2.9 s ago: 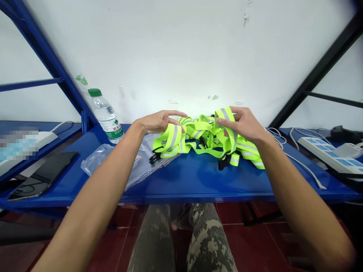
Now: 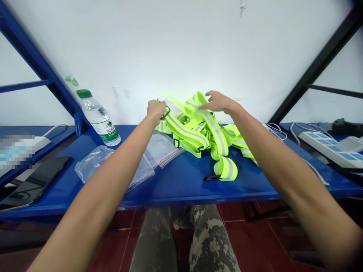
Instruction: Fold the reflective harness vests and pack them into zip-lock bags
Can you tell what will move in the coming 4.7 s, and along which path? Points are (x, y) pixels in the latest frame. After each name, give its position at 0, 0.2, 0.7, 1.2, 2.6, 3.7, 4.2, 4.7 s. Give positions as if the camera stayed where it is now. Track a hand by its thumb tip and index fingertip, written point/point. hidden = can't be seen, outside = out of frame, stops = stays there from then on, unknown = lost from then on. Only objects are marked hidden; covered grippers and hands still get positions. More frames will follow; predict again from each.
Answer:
neon yellow reflective harness vest: (197, 128) (199, 137) (205, 140) (200, 138) (197, 140) (197, 140) (200, 141) (205, 134)
left hand: (172, 107)/(167, 105) (177, 123)/(171, 104) (203, 155)/(200, 146) (189, 133)/(189, 135) (189, 130)/(188, 133) (192, 126)/(194, 135) (193, 129)/(184, 124) (181, 139)/(184, 118)
right hand: (201, 105)/(203, 96) (203, 129)/(202, 124) (222, 160)/(214, 157) (204, 141)/(206, 136) (201, 153)/(194, 144) (196, 152)/(192, 144) (200, 162)/(206, 159) (224, 125)/(228, 121)

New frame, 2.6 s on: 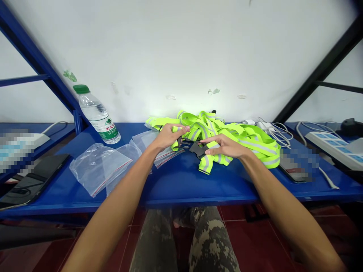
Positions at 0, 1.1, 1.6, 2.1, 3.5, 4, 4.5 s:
neon yellow reflective harness vest: (200, 140) (200, 139) (203, 141) (208, 134) (205, 124) (224, 89) (213, 121)
left hand: (192, 129)/(190, 132) (195, 125)/(197, 134) (196, 128)/(186, 123) (183, 138)/(186, 116) (182, 127)/(191, 100) unknown
right hand: (204, 153)/(196, 143) (199, 152)/(194, 144) (203, 163)/(209, 159) (230, 124)/(234, 120) (239, 98)/(236, 85) (278, 66)/(332, 30) (234, 91)/(249, 64)

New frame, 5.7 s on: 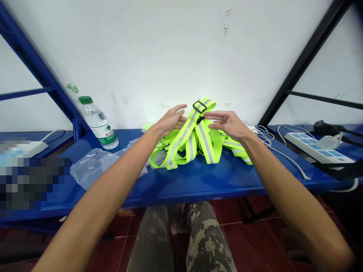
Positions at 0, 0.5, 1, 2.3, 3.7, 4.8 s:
neon yellow reflective harness vest: (190, 134) (192, 141) (192, 136) (189, 137) (191, 100) (194, 153)
left hand: (191, 116)/(190, 109) (195, 125)/(198, 123) (197, 119)/(194, 121) (158, 105)/(159, 97) unknown
right hand: (207, 128)/(202, 116) (199, 122)/(200, 124) (213, 110)/(218, 115) (221, 134)/(221, 129) (244, 80)/(247, 71) (212, 164)/(211, 154)

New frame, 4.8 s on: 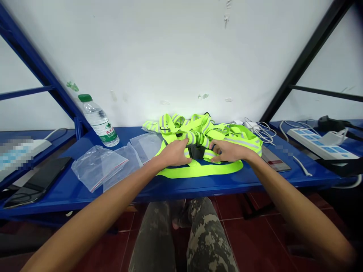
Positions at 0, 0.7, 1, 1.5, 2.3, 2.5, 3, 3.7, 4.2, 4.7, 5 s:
neon yellow reflective harness vest: (194, 150) (189, 151) (188, 146) (187, 151) (188, 151) (184, 149) (182, 150) (179, 155) (184, 153) (187, 151) (186, 153)
left hand: (192, 160)/(188, 147) (205, 175)/(199, 159) (198, 159)/(195, 152) (197, 170)/(193, 158) (198, 167)/(197, 160) (201, 160)/(198, 160) (187, 156)/(186, 155) (158, 185)/(167, 162) (178, 151)/(174, 144) (199, 167)/(195, 149) (194, 174)/(197, 166)
right hand: (211, 161)/(211, 151) (206, 169)/(205, 157) (203, 166)/(206, 152) (227, 159)/(224, 152) (225, 144)/(227, 141) (209, 147)/(208, 145) (194, 165)/(190, 160) (195, 170)/(187, 166) (191, 176)/(186, 169) (199, 181)/(196, 177) (197, 182)/(195, 164)

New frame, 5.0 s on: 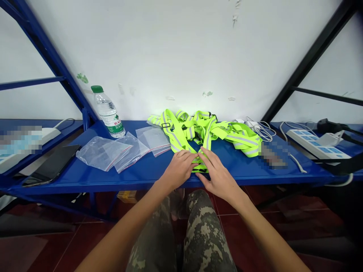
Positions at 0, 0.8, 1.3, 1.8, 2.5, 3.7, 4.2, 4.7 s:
neon yellow reflective harness vest: (190, 146) (192, 153) (191, 151) (182, 145) (183, 145) (180, 146) stops
left hand: (196, 164)/(199, 158) (201, 182)/(197, 169) (200, 183)/(196, 171) (192, 178)/(190, 172) (186, 169)/(190, 163) (186, 163)/(185, 160) (181, 155)/(182, 151) (179, 155)/(180, 152)
right hand: (199, 172)/(198, 156) (202, 139)/(206, 140) (207, 121)/(214, 121) (182, 106)/(181, 101) (195, 166)/(190, 165) (191, 163)/(188, 163) (187, 156)/(185, 157) (189, 168)/(182, 160)

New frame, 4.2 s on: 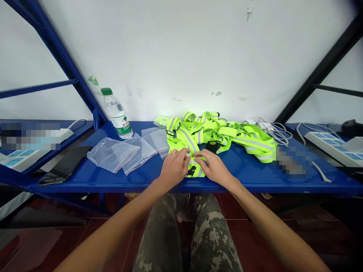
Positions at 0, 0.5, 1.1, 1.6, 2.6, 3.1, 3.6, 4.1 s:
left hand: (189, 157)/(190, 153) (187, 157)/(188, 155) (189, 147)/(187, 149) (187, 150)/(186, 147) (183, 153)/(186, 150) (183, 151)/(183, 150) (186, 143)/(184, 146) (189, 141)/(187, 141)
right hand: (196, 159)/(193, 160) (197, 172)/(190, 162) (191, 156)/(193, 159) (190, 153)/(192, 160) (186, 154)/(189, 160) (189, 172)/(184, 160) (190, 153)/(187, 151) (192, 151)/(191, 151)

